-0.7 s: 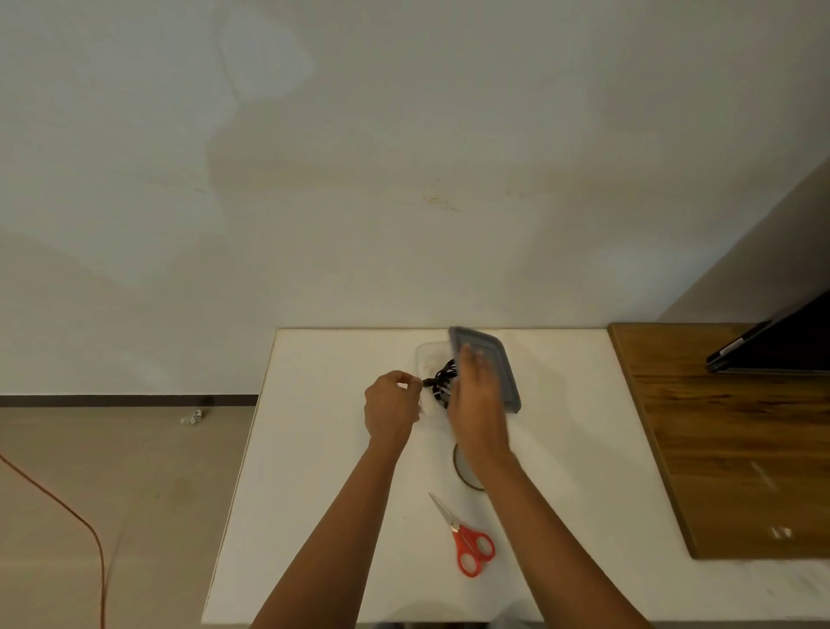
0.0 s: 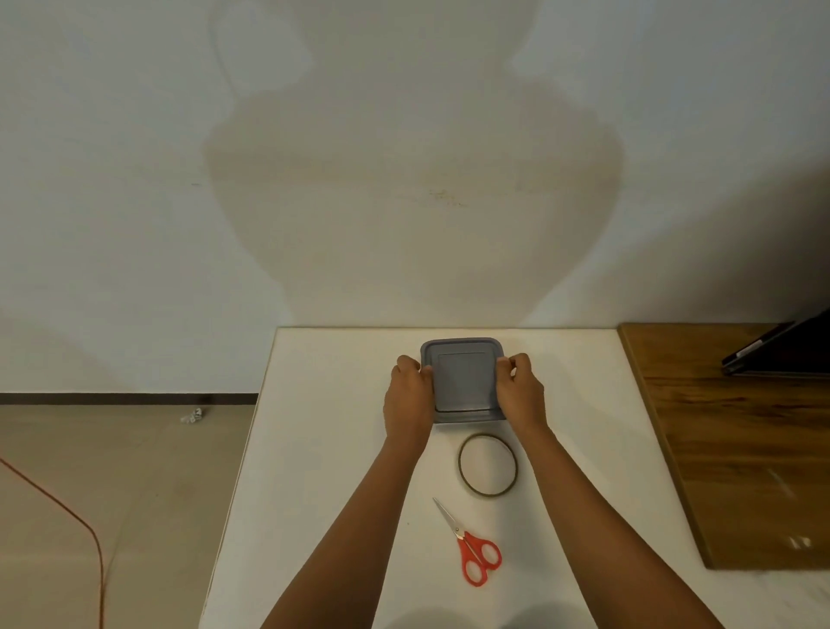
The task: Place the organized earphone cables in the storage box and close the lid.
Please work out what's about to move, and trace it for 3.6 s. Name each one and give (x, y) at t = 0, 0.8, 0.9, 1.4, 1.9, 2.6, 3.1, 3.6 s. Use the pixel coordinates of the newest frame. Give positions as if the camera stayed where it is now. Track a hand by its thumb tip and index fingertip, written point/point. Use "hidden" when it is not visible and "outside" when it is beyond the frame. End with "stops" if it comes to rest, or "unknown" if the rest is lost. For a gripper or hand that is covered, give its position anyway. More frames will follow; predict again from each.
roll of clear tape: (486, 464) (486, 464) (486, 464) (486, 464) (486, 464) (545, 386) stops
red-handled scissors: (469, 543) (469, 543) (469, 543) (469, 543) (469, 543) (469, 543) (469, 543) (528, 486)
left hand: (420, 367)/(417, 375) (423, 352)/(422, 368) (422, 351)/(423, 368) (420, 350)/(427, 373) (405, 347)/(404, 371) (435, 392)/(421, 398) (428, 398)/(413, 410) (430, 429)/(423, 432)
right hand: (503, 360)/(503, 374) (503, 342)/(496, 383) (501, 342)/(496, 382) (502, 344)/(497, 382) (526, 378)/(519, 396) (553, 399)/(550, 412) (462, 495)/(488, 495) (522, 490)/(535, 493)

